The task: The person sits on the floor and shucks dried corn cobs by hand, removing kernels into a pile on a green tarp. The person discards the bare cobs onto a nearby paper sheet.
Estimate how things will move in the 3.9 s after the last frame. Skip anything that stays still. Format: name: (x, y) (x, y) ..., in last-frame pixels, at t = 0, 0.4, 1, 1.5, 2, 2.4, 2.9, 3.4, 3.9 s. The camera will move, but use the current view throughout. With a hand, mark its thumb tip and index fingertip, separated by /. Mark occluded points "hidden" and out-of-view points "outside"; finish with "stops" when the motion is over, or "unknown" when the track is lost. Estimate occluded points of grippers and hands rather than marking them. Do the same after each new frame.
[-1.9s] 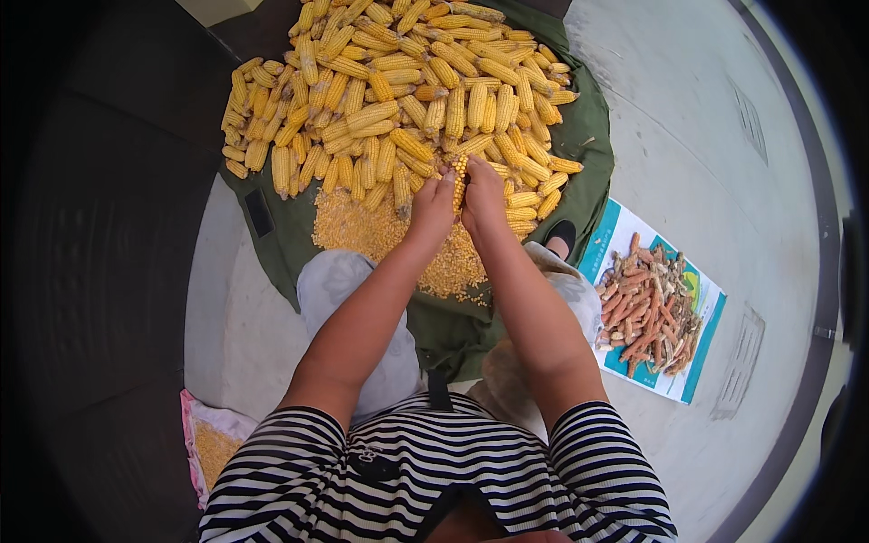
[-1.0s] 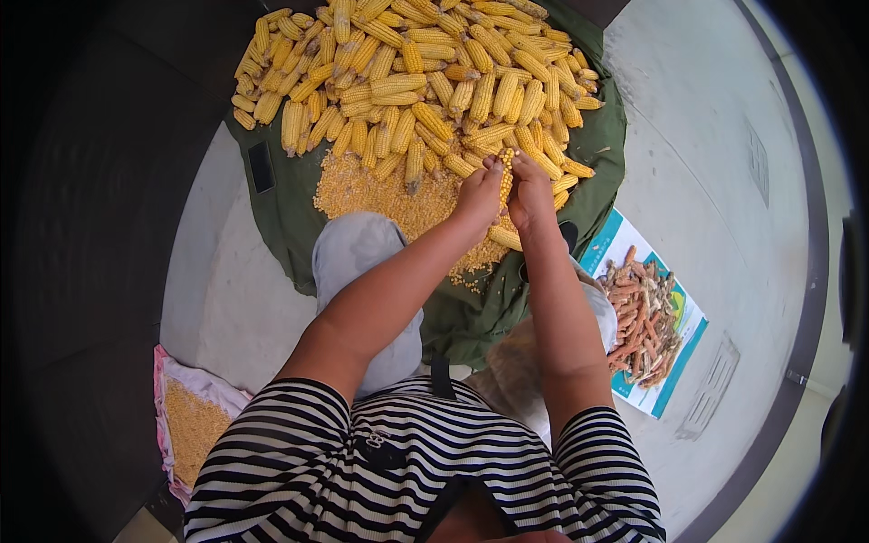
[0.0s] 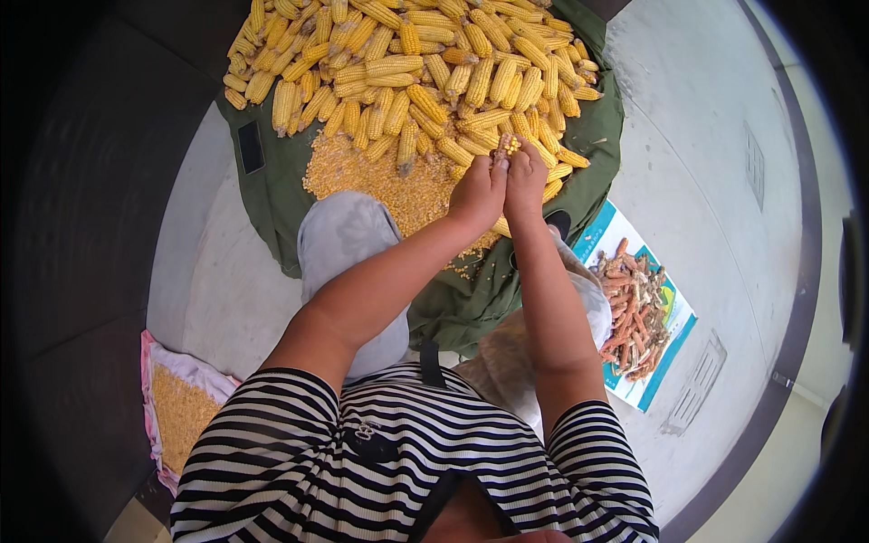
dried yellow corn cob: (506, 156) (506, 160) (513, 157) (505, 146) (496, 152) (496, 156) (504, 162) (497, 167) (491, 165)
left hand: (501, 164)/(494, 170) (506, 166)/(499, 160) (508, 173)/(500, 148) (499, 147)/(499, 153) (483, 138)/(502, 147) (487, 139)/(501, 153) (498, 151)/(499, 164) (489, 147)/(499, 162) (486, 143)/(489, 155)
right hand: (516, 154)/(510, 140) (514, 138)/(504, 134) (521, 139)/(504, 143) (517, 122)/(503, 122) (514, 129)/(500, 124) (509, 130)/(499, 129) (506, 138)/(502, 138) (505, 138)/(498, 143) (497, 135)/(495, 143)

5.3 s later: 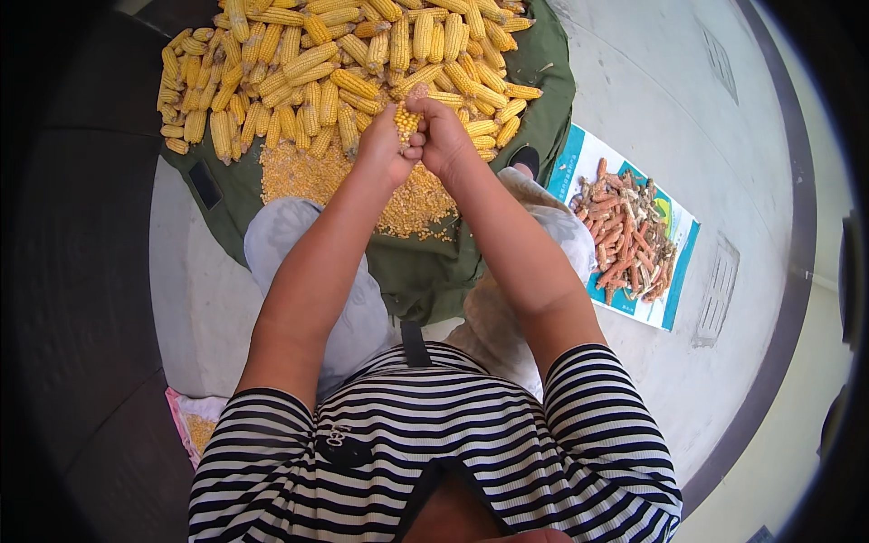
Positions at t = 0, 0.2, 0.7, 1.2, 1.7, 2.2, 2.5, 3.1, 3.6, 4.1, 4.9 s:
dried yellow corn cob: (407, 119) (411, 127) (406, 127) (401, 113) (401, 115) (402, 118) (401, 110) (420, 105) (414, 94) (410, 101) (410, 117)
left hand: (393, 106)/(410, 111) (394, 111)/(411, 117) (398, 104)/(413, 112) (393, 104)/(407, 113) (381, 104)/(405, 113) (389, 104)/(411, 114) (397, 99)/(416, 109) (411, 113)/(421, 116) (409, 106)/(420, 108) (414, 108)/(422, 117) (413, 121)/(417, 134)
right hand: (410, 98)/(410, 108) (408, 105)/(409, 114) (404, 99)/(404, 111) (401, 102)/(399, 104) (414, 95)/(405, 98) (412, 109)/(402, 103) (416, 93)/(410, 104) (417, 82)/(408, 81) (428, 133)/(421, 77) (441, 140)/(420, 90) (438, 144)/(418, 104)

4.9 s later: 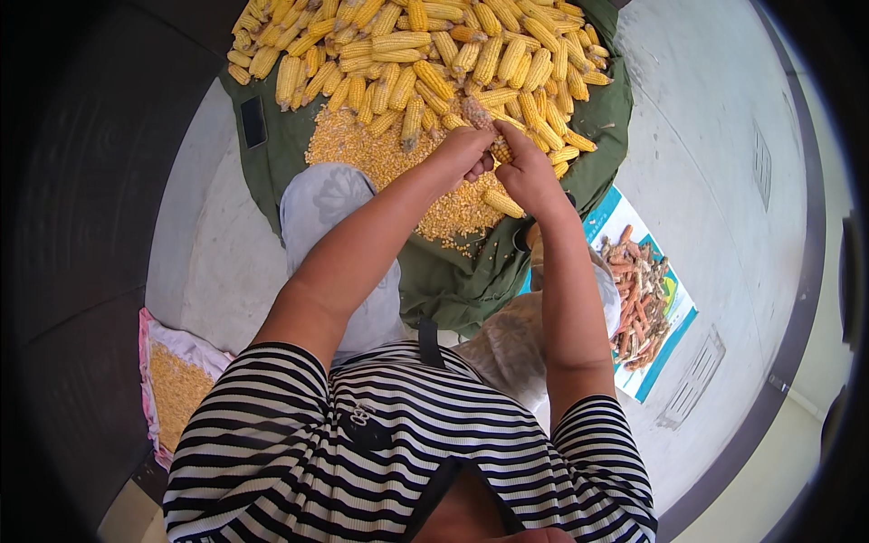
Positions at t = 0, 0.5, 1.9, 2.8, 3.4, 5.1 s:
dried yellow corn cob: (490, 132) (496, 130) (500, 123) (512, 123) (524, 132) (553, 143)
left hand: (491, 136)/(491, 149) (502, 139)/(499, 150) (495, 134)/(496, 152) (504, 115)/(511, 125) (515, 125)/(524, 134) (552, 139)/(560, 153)
right hand: (508, 165)/(502, 122) (507, 162)/(507, 122) (506, 155)/(504, 120) (531, 110)/(525, 115) (549, 111)/(527, 112) (579, 124)/(555, 121)

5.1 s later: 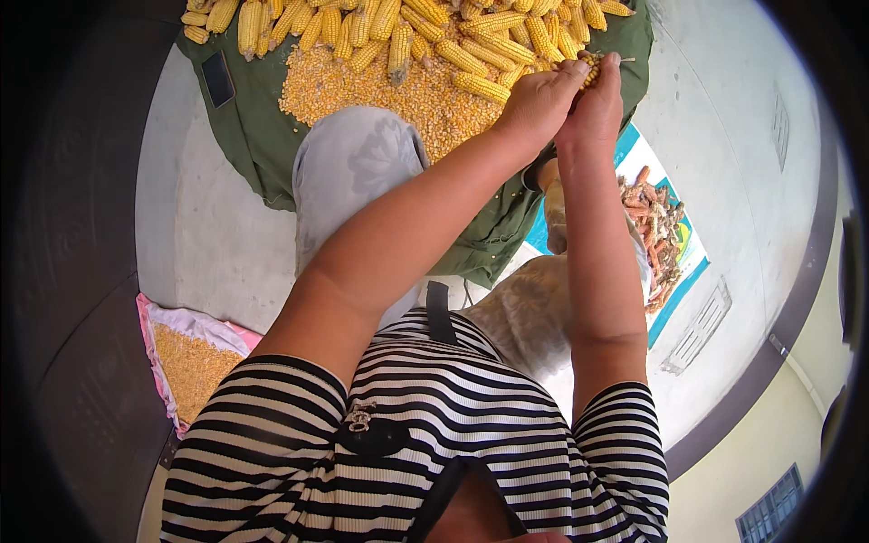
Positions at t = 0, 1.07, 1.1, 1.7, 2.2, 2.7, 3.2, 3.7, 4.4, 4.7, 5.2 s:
dried yellow corn cob: (581, 80) (571, 75) (571, 74) (553, 71) (539, 84) (550, 83) (564, 107) (552, 108) (541, 77) (557, 69) (564, 68)
left hand: (582, 75)/(589, 92) (565, 72)/(565, 90) (564, 72)/(565, 91) (545, 66)/(557, 88) (534, 69)/(548, 83) (547, 65)/(558, 82) (575, 85)/(575, 102) (564, 67)/(563, 85) (543, 49)/(550, 55) (566, 53)/(563, 56) (570, 53)/(568, 58)
right hand: (615, 61)/(583, 53) (601, 55)/(572, 49) (601, 55)/(573, 50) (572, 47)/(552, 58) (559, 43)/(542, 54) (568, 49)/(550, 49) (589, 69)/(574, 65) (586, 58)/(573, 52) (570, 28)/(558, 33) (587, 35)/(572, 31) (605, 44)/(593, 34)

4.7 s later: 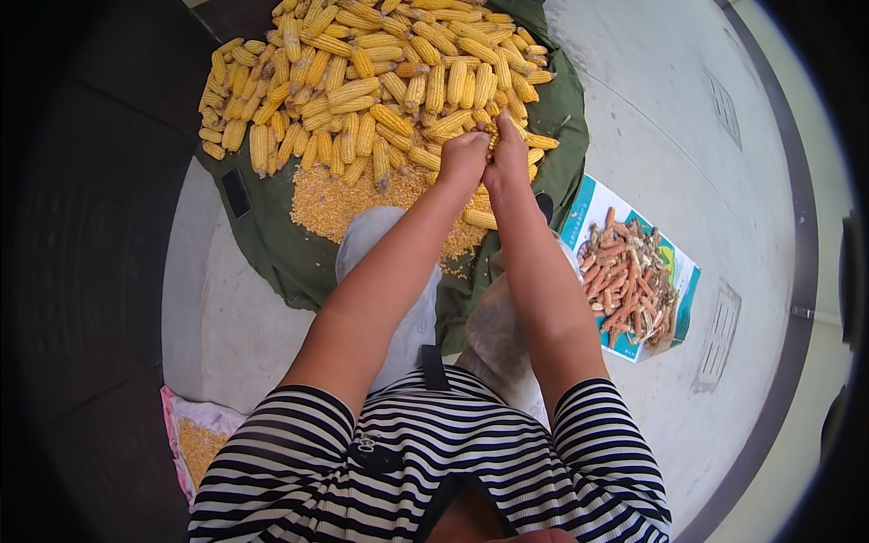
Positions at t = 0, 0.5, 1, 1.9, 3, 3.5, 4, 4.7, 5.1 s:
right hand: (504, 112)/(494, 113) (514, 114)/(506, 110) (509, 113)/(499, 111) (516, 114)/(506, 109) (512, 113)/(506, 105) (512, 118)/(502, 110) (511, 115)/(503, 104) (516, 118)/(501, 106) (519, 121)/(505, 106)

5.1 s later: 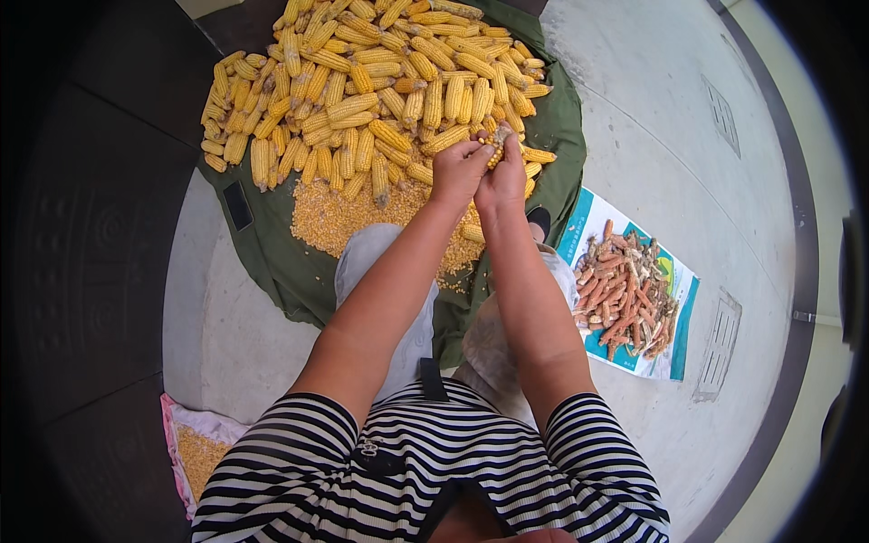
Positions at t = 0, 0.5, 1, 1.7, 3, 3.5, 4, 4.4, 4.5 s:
dried yellow corn cob: (494, 153) (490, 153) (490, 154) (477, 156) (469, 163) (468, 161) (472, 162) (469, 166) (465, 166)
left hand: (492, 149)/(493, 149) (489, 143)/(489, 151) (484, 137)/(485, 144) (471, 139)/(477, 140) (460, 149)/(459, 151) (460, 150)/(463, 150) (459, 145)/(469, 145) (461, 147)/(464, 151) (460, 150)/(459, 154)
right hand: (513, 137)/(499, 122) (507, 137)/(494, 125) (508, 135)/(493, 122) (496, 135)/(484, 122) (484, 144)/(470, 137) (486, 141)/(472, 134) (489, 143)/(474, 136) (484, 140)/(473, 139) (482, 140)/(470, 141)

